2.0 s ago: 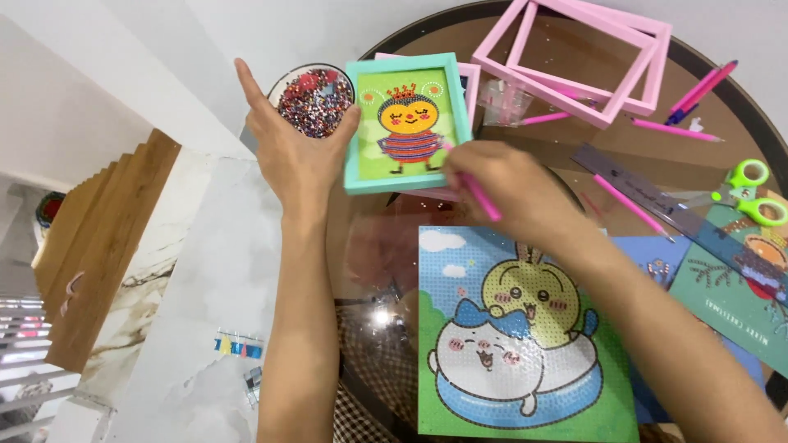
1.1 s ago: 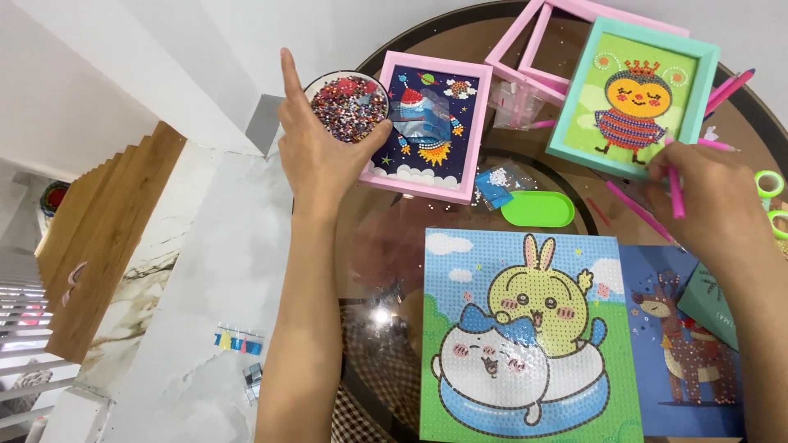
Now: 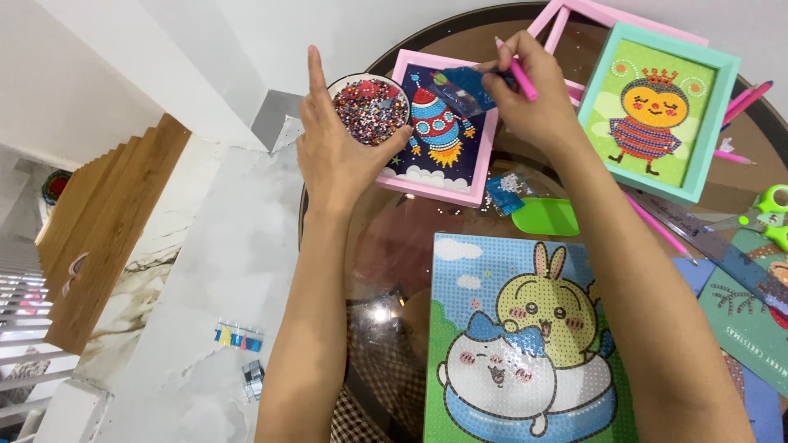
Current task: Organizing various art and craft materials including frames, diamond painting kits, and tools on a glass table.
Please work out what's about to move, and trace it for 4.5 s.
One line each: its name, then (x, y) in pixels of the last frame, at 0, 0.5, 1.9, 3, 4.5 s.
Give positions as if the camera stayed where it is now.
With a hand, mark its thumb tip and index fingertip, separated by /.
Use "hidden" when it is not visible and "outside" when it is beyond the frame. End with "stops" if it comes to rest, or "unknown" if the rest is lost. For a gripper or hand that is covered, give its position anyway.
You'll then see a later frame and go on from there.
pink frame with rocket picture: (437, 128) (437, 128) (520, 153) (660, 124) (663, 121)
bowl of mixed beads: (368, 111) (367, 110) (365, 119) (431, 151) (439, 152)
pink diamond painting pen: (520, 74) (576, 80) (557, 240) (704, 230) (753, 217)
small blue and clear bead bag: (461, 89) (548, 23) hidden (635, 229) (635, 229)
left hand: (410, 128)/(310, 51) (408, 127)/(310, 52) (401, 133)/(307, 60) (453, 188)/(403, 83) (365, 380)/(367, 376)
right hand: (489, 76)/(501, 70) (577, 72)/(572, 62) (555, 226)/(550, 236) (674, 214)/(700, 231) (714, 201)/(733, 215)

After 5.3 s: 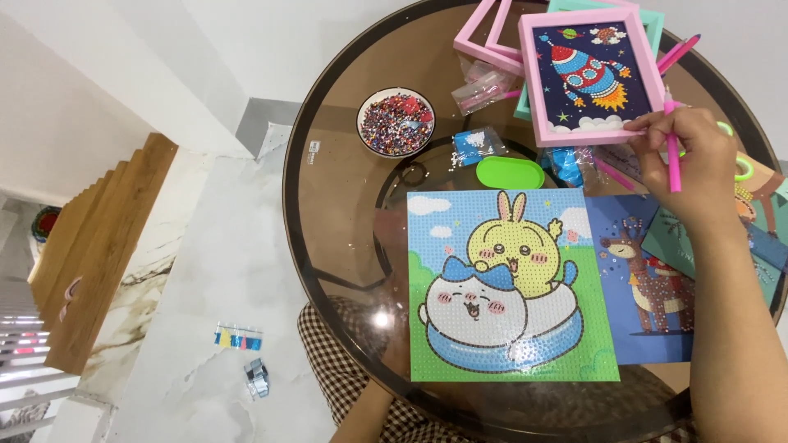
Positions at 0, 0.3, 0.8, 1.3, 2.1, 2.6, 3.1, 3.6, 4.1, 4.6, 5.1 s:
pink diamond painting pen: (672, 150) (674, 153) (671, 154) (671, 154) (651, 163) (638, 162) (625, 168) (660, 159) (663, 156) outside (697, 183)
packet strip with yellow beads: (239, 337) (239, 337) (239, 337) (269, 356) (509, 135) (529, 150) (531, 137) (544, 146) (538, 154) (547, 142) (558, 147)
crumpled blue and clear packet strip: (256, 378) (256, 378) (275, 354) (280, 356) (482, 136) (498, 134) (493, 145) (509, 152) hidden hidden hidden
left hand: (364, 399)/(353, 391) (290, 370)/(255, 367) (275, 369)/(246, 347) (279, 358)/(278, 356) (469, 121)/(462, 116) (504, 145)/(508, 127) (499, 150)/(506, 123) (519, 144)/(516, 120) (533, 179)/(527, 141) (518, 147)/(518, 129) (535, 161)/(534, 113)
right hand: (645, 145)/(657, 149) (650, 149)/(657, 156) (653, 158)/(658, 161) (655, 157)/(656, 158) (629, 160)/(634, 160) (600, 162)/(612, 162) (577, 159)/(601, 164) (597, 151)/(625, 155) (600, 156)/(633, 157) (768, 112)/(734, 96) (619, 154)/(624, 158)

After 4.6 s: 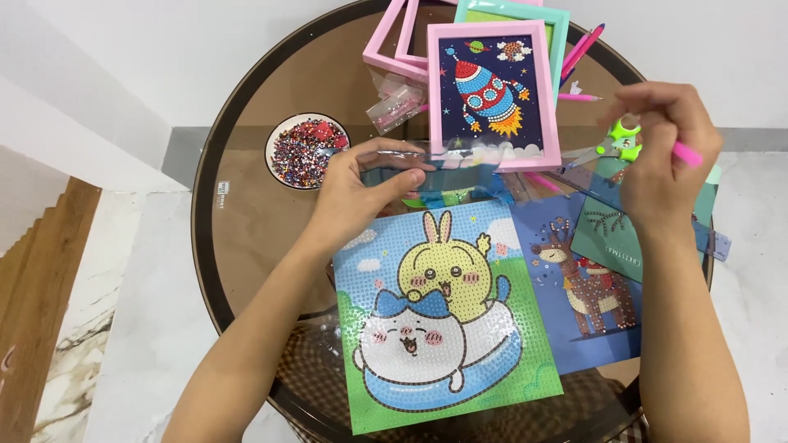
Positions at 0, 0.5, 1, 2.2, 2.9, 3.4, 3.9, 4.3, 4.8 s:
pink diamond painting pen: (681, 151) (597, 194) (502, 209) (472, 263) (436, 249) (691, 109) (636, 134) (660, 149) outside
packet strip with yellow beads: (443, 170) (460, 170) (375, 98) (358, 105) (356, 107) (356, 110) (359, 112) (366, 116) (370, 137)
green bead tray: (451, 197) (451, 197) (451, 197) (475, 250) (487, 250) (496, 249) stops
green-handled scissors: (614, 145) (614, 145) (614, 145) (614, 145) (614, 145) (614, 145) (624, 145) (637, 154) (742, 268)
left hand: (421, 174)/(421, 153) (437, 189)/(429, 138) (378, 136)/(375, 126) (364, 125)/(356, 114) (369, 124)/(358, 114) (361, 125)/(358, 124) (361, 127)/(360, 119) (369, 139)/(364, 118) (385, 160)/(383, 128)
right hand: (654, 113)/(622, 98) (522, 169)/(527, 173) (463, 202)/(462, 188) (475, 275)/(491, 267) (455, 242)/(447, 235) (672, 108)/(646, 132) (652, 161)/(634, 136) (649, 163)/(663, 144) (741, 317)/(704, 312)

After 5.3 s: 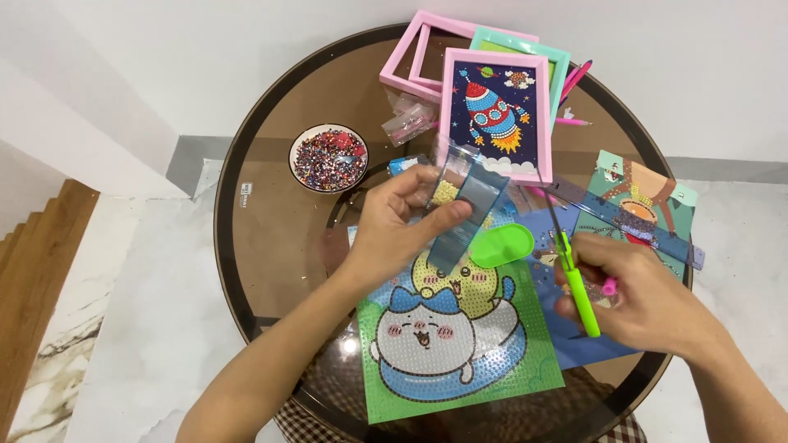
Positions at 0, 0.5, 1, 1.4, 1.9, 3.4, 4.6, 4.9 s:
pink diamond painting pen: (608, 287) (583, 290) (583, 291) (578, 288) (591, 249) (575, 217) (570, 223) (589, 219)
packet strip with yellow beads: (463, 203) (470, 211) (465, 216) (465, 215) (484, 231) (500, 223) (499, 227) (493, 220)
green-handled scissors: (568, 261) (538, 262) (539, 263) (553, 269) (606, 245) (544, 220) (538, 229) (556, 224)
left hand: (465, 207)/(460, 189) (478, 218)/(472, 201) (475, 215)/(469, 195) (475, 214)/(470, 198) (493, 246)/(495, 229) (480, 234)/(500, 206) (486, 237)/(493, 229) (480, 232)/(486, 211)
right hand: (556, 310)/(572, 292) (522, 308)/(556, 295) (531, 283)/(571, 297) (536, 311)/(539, 291) (522, 260)/(576, 235) (526, 244)/(541, 216) (541, 253)/(540, 228) (534, 243)/(546, 220)

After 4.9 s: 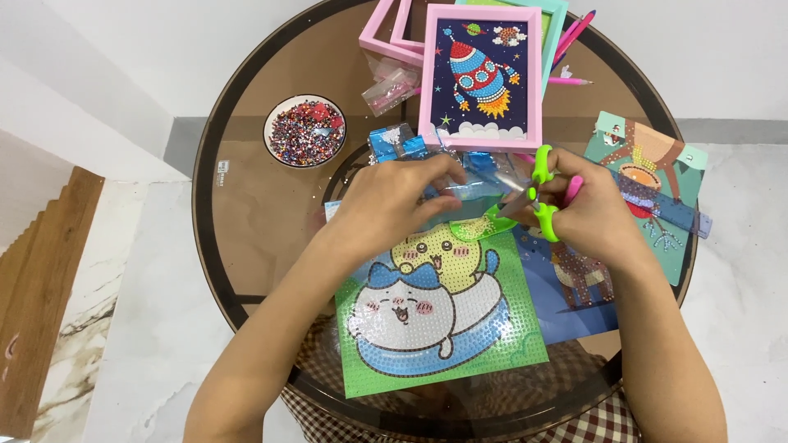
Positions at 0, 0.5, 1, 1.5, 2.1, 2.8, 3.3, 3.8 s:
pink diamond painting pen: (574, 187) (624, 148) (637, 164) (655, 157) (587, 179) (551, 195) stops
packet strip with yellow beads: (470, 191) (443, 186) (345, 92) (360, 114) (365, 137) stops
green-handled scissors: (536, 193) (639, 131) (618, 148) (609, 153) stops
left hand: (452, 204)/(458, 181) (444, 190)/(440, 164) (339, 83)/(322, 87) (353, 119)/(334, 121) (354, 129)/(304, 107) (484, 240)/(473, 194) stops
right hand: (516, 215)/(528, 190) (562, 164)/(596, 149) (625, 183)/(663, 152) (625, 178)/(655, 157) (594, 145)/(558, 182) (511, 201)/(508, 201) (509, 200)/(508, 203) (515, 203)/(514, 203)

